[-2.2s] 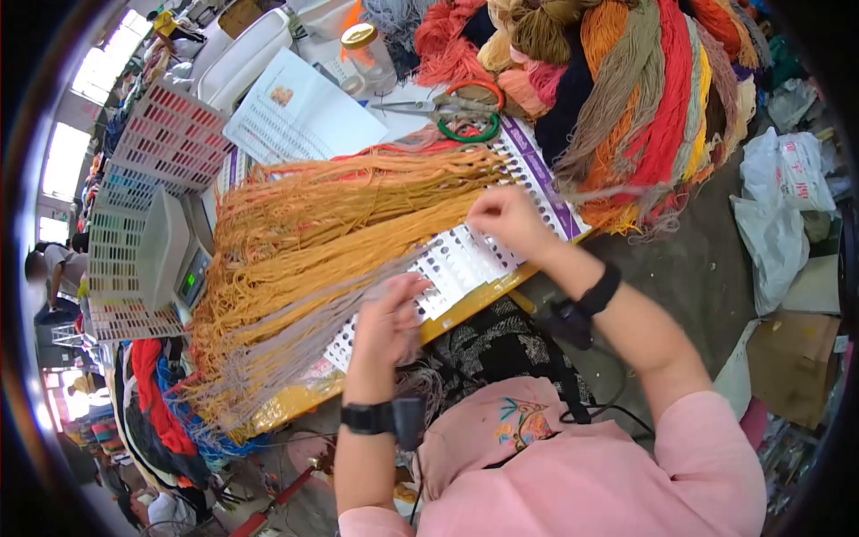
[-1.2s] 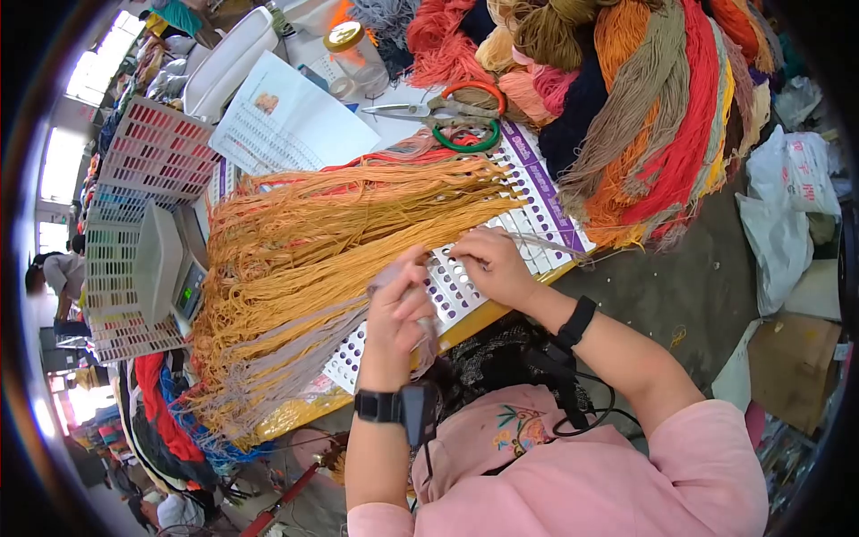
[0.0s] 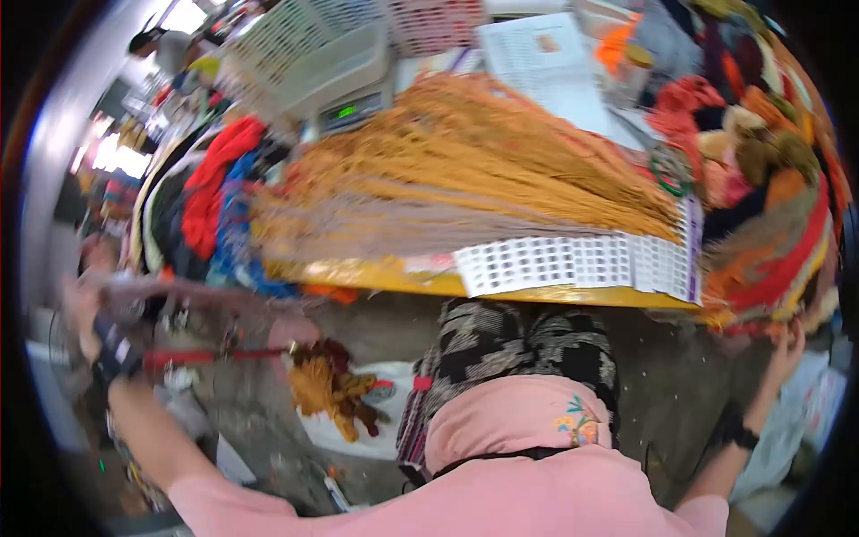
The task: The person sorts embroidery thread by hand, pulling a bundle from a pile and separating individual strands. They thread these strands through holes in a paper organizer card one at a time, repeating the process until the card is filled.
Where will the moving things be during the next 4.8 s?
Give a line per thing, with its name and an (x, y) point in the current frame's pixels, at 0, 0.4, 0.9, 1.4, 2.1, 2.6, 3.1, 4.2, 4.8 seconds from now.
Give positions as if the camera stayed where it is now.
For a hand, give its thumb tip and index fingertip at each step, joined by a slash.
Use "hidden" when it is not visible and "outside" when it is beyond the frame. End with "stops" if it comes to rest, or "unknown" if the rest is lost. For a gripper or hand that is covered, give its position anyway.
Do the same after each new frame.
grey-mauve thread bundle: (141, 289) (163, 296) (379, 289) (93, 270) (120, 275) (506, 334) (502, 326) (533, 326) (382, 330)
grey-mauve thread strand: hidden hidden hidden hidden hidden hidden (553, 321) (569, 324) (700, 341)
left hand: (84, 259)/(93, 245) (114, 252)/(120, 248) (398, 254)/(457, 246) unknown
right hand: (785, 326)/(793, 316) (694, 291)/(696, 275) (487, 370)/(465, 314) (409, 294)/(426, 310) (458, 295)/(451, 275) (560, 344)/(552, 347) (564, 335)/(562, 343) (575, 339)/(572, 339) (804, 357)/(804, 358)

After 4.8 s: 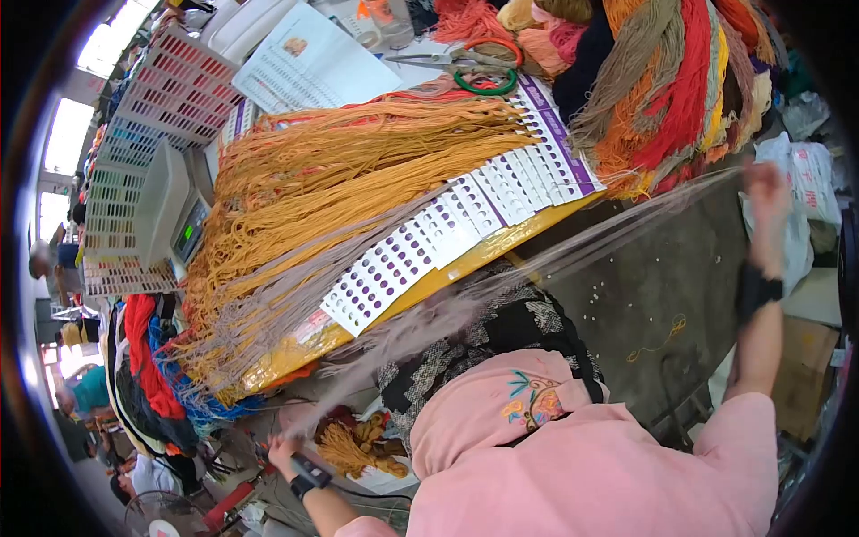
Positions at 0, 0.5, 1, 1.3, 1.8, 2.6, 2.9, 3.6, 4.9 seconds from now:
grey-mauve thread bundle: (336, 389) (395, 311) (315, 379) (406, 197) (427, 179) (403, 174) (230, 314) (386, 310) (304, 401)
grey-mauve thread strand: (631, 222) (626, 126) (628, 114) (628, 108) (590, 142) (602, 147) (335, 227) hidden hidden
grey-mauve thread strand: hidden hidden hidden hidden hidden hidden hidden (398, 282) (654, 218)
left hand: (266, 424)/(264, 426) (307, 224)/(329, 211) (214, 393)/(213, 394) (433, 192)/(447, 194) (467, 178)/(469, 181) (442, 173)/(443, 184) (176, 262)/(184, 258) (372, 280)/(422, 252) (239, 433)/(234, 431)
right hand: (768, 174)/(768, 175) (690, 58)/(683, 57) unknown

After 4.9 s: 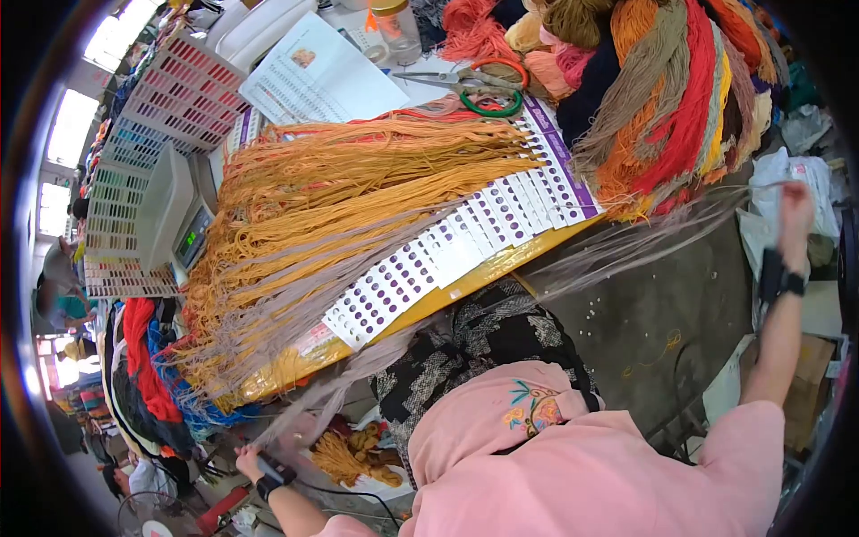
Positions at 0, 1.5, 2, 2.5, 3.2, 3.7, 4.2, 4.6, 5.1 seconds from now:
grey-mauve thread bundle: (302, 409) (441, 192) (282, 335) (418, 345) (381, 345) (383, 343) (346, 419) (391, 296) (461, 192)
grey-mauve thread strand: (651, 239) (592, 171) (374, 235) hidden hidden hidden hidden hidden hidden
grey-mauve thread strand: hidden hidden hidden hidden (424, 324) (427, 328) (642, 302) (654, 162) (608, 173)
left hand: (236, 439)/(231, 437) (484, 188)/(493, 181) (237, 286)/(249, 286) (387, 305)/(441, 282) (408, 329)/(424, 311) (399, 322)/(420, 307) (244, 439)/(245, 445) (379, 235)/(394, 229) (501, 196)/(503, 201)
right hand: (785, 179)/(783, 182) (510, 189)/(506, 180) (496, 209)/(497, 181) (431, 324)/(430, 330) (449, 322)/(440, 329) (446, 338)/(441, 337) (786, 202)/(782, 201) (559, 167)/(557, 164) (527, 181)/(528, 173)

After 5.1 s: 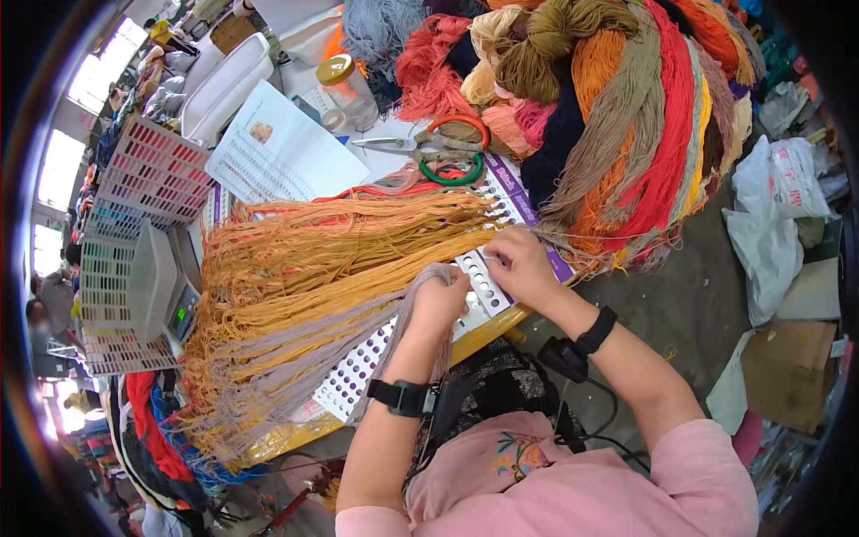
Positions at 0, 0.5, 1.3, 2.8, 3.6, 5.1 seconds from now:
grey-mauve thread bundle: (427, 277) (417, 277) (278, 424) (369, 445) (374, 446) (330, 415)
grey-mauve thread strand: (577, 238) (553, 251) (353, 324) hidden hidden hidden
grey-mauve thread strand: hidden hidden hidden hidden (413, 440) (720, 240)
left hand: (467, 275)/(469, 281) (441, 270)/(447, 268) (224, 391)/(236, 387) (393, 432)/(400, 419) (396, 434)/(400, 428) (280, 370)/(294, 354)
right hand: (493, 258)/(492, 250) (482, 277)/(479, 263) (476, 290)/(474, 259) (418, 426)/(415, 432) (421, 431)/(419, 433) (630, 213)/(628, 209)

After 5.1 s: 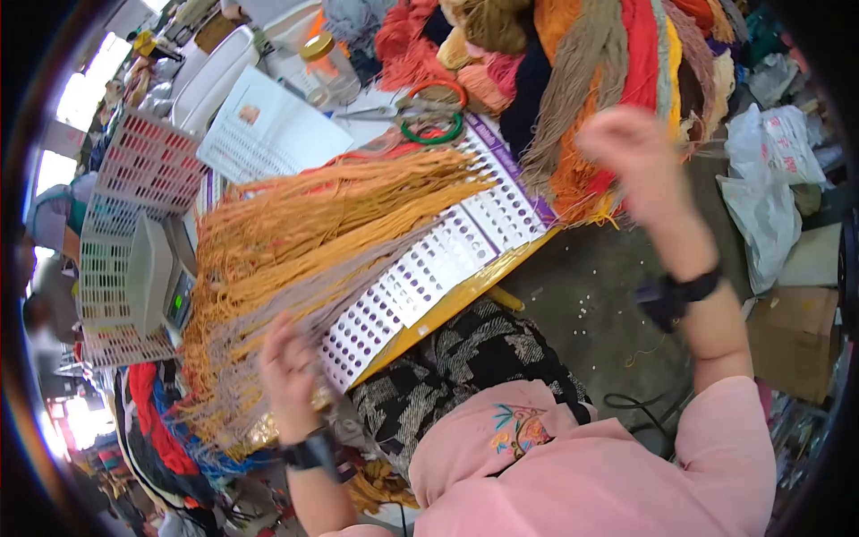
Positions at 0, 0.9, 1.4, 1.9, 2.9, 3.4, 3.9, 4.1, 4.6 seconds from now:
grey-mauve thread bundle: (319, 379) (428, 215) (437, 211) (272, 385) (349, 388) (327, 450) (434, 224) (455, 208) (449, 201)
grey-mauve thread strand: (698, 154) (562, 180) (565, 183) (354, 267) hidden hidden hidden hidden hidden
grey-mauve thread strand: hidden hidden hidden hidden (376, 364) (615, 269) (596, 172) (573, 174) (571, 182)
left hand: (268, 332)/(283, 317) (462, 208)/(467, 213) (471, 213)/(478, 206) (208, 334)/(223, 325) (346, 364)/(375, 349) (241, 471)/(243, 474) (466, 219)/(475, 219) (491, 208)/(495, 214) (478, 199)/(480, 205)
right hand: (601, 136)/(598, 133) (478, 222)/(475, 202) (486, 203)/(481, 197) (472, 228)/(471, 201) (401, 368)/(397, 373) (762, 180)/(763, 174) (507, 188)/(509, 184) (501, 195)/(504, 188) (490, 216)/(487, 199)

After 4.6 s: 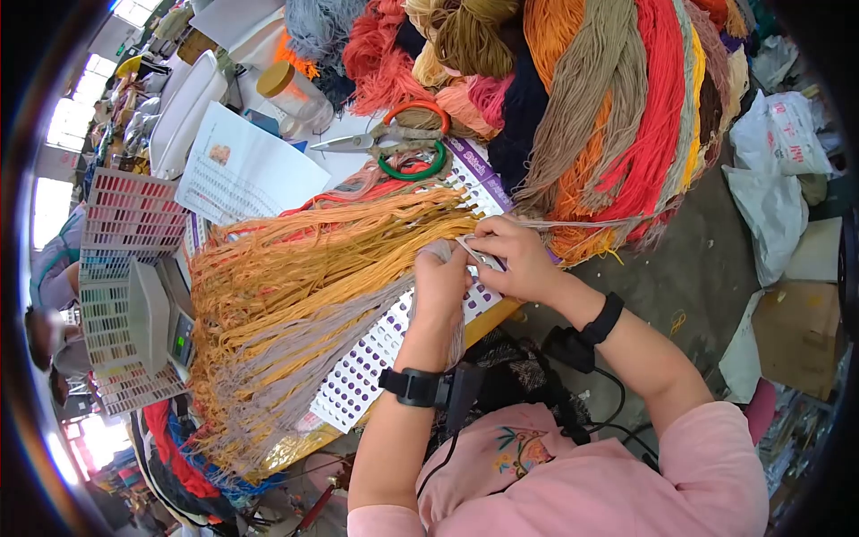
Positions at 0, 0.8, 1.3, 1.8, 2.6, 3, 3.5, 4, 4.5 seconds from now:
grey-mauve thread bundle: (435, 251) (293, 365) (368, 458) (354, 480) (325, 449) (311, 428) (446, 247) (438, 246) (450, 250)
grey-mauve thread strand: (570, 224) (356, 287) hidden hidden hidden hidden hidden hidden hidden
grey-mauve thread strand: hidden hidden hidden hidden (611, 270) (769, 248) (593, 218) (574, 223) (585, 229)
left hand: (466, 247)/(469, 254) (241, 339)/(248, 338) (334, 439)/(362, 412) (349, 474)/(375, 453) (263, 481)/(266, 487) (270, 395)/(267, 376) (488, 244)/(490, 259) (474, 240)/(481, 243) (491, 254)/(489, 246)
right hand: (480, 270)/(476, 249) (475, 271)/(473, 237) (457, 348)/(454, 340) (381, 474)/(381, 474) (789, 189)/(787, 189) (687, 196)/(678, 190) (505, 232)/(508, 223) (494, 259)/(491, 237) (501, 247)/(497, 230)

